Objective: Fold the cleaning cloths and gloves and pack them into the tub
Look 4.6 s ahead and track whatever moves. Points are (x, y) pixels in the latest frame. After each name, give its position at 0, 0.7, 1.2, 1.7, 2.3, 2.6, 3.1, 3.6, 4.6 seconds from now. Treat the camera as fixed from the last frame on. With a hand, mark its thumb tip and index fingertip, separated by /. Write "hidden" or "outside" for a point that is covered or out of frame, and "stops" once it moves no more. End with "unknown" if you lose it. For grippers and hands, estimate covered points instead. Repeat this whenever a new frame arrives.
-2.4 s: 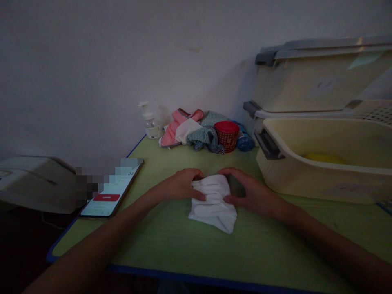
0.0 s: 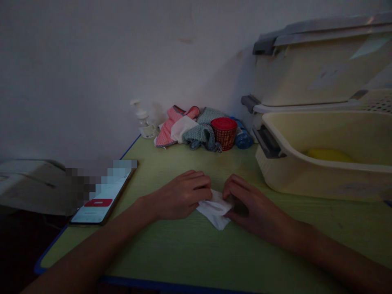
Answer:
left hand: (200, 192)/(205, 202) (200, 194)/(203, 202) (193, 205)/(203, 207) (204, 210)/(203, 205) (206, 213)/(201, 214) (210, 220)/(201, 207) (211, 216)/(206, 201) (208, 215)/(203, 199) (228, 228)/(229, 212)
right hand: (228, 209)/(225, 206) (228, 211)/(223, 222) (228, 218)/(225, 224) (216, 221)/(221, 220) (217, 226)/(218, 229) (218, 219)/(221, 224) (217, 215)/(224, 214) (219, 215)/(219, 203) (226, 201)/(218, 188)

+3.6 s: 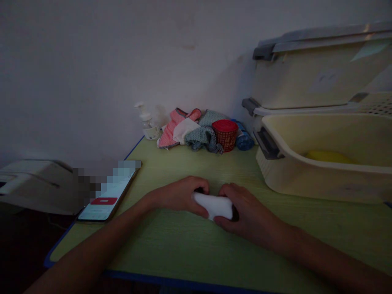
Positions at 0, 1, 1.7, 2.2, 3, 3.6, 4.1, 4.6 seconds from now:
white folded cloth: (215, 207) (216, 203) (214, 212) (217, 223) (214, 249) (208, 218) (212, 214) (211, 226)
left hand: (209, 215)/(204, 199) (228, 226)/(229, 212) (236, 236)/(230, 218) (236, 259)/(242, 229) (225, 284)/(257, 264) (233, 218)/(230, 211) (227, 229)/(226, 213) (222, 225)/(231, 223)
right hand: (220, 214)/(219, 203) (227, 200)/(218, 188) (229, 202)/(226, 197) (231, 196)/(231, 200) (227, 229)/(230, 224) (223, 198)/(229, 203) (223, 193)/(229, 197) (220, 207)/(224, 203)

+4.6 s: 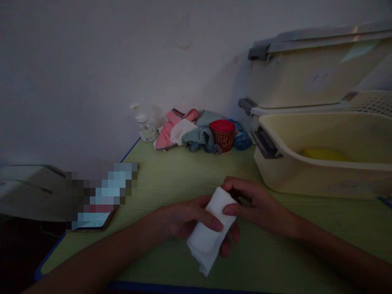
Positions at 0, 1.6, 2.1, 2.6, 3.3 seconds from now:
white folded cloth: (212, 229) (213, 224) (217, 231) (223, 243) (224, 215)
left hand: (223, 228)/(232, 224) (239, 208)/(228, 226) unknown
right hand: (220, 209)/(224, 204) (234, 214)/(226, 203) (239, 235)/(228, 213) (243, 227)/(234, 217) (223, 190)/(230, 196)

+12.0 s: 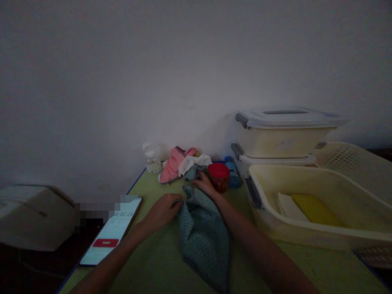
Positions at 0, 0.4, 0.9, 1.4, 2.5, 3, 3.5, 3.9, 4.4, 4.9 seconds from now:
green textured cloth with loop: (205, 235) (206, 236) (203, 245) (208, 256) (205, 217) (210, 227) (207, 247) (208, 249) (211, 246) (206, 234)
left hand: (182, 200)/(181, 208) (181, 200)/(183, 208) (183, 208)/(187, 194) (186, 226)/(193, 220) (166, 190)/(163, 186) (198, 233)/(201, 211) (198, 243)/(198, 229) (197, 238)/(197, 232) (183, 224)/(181, 228) (169, 206)/(169, 212)
right hand: (190, 174)/(191, 170) (189, 176)/(190, 171) (201, 232)/(199, 203) (217, 238)/(199, 220) (225, 209)/(219, 210) (213, 216)/(213, 216) (201, 251)/(194, 237) (201, 249)/(192, 236) (212, 249)/(208, 234) (239, 213)/(231, 213)

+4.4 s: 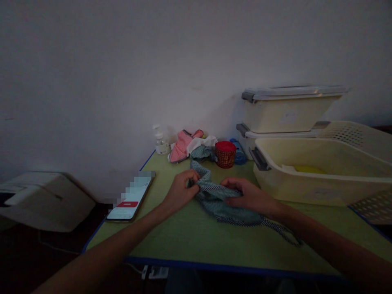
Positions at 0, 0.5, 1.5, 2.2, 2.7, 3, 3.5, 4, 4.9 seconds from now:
green textured cloth with loop: (223, 201) (220, 185) (223, 156) (219, 153) (207, 199) (209, 212) (210, 224) (209, 223) (208, 221)
left hand: (196, 185)/(196, 187) (186, 162)/(188, 164) (176, 121)/(174, 131) (168, 122)/(171, 121) (162, 207)/(166, 218) (166, 240)/(161, 255) (201, 186)/(206, 180) (198, 197)/(203, 180) (190, 193)/(185, 176)
right hand: (224, 201)/(220, 192) (249, 167)/(241, 167) (298, 117)/(297, 119) (276, 112)/(275, 107) (268, 223)/(252, 229) (271, 247)/(260, 256) (207, 180)/(199, 169) (196, 196)/(195, 180) (215, 195)/(217, 179)

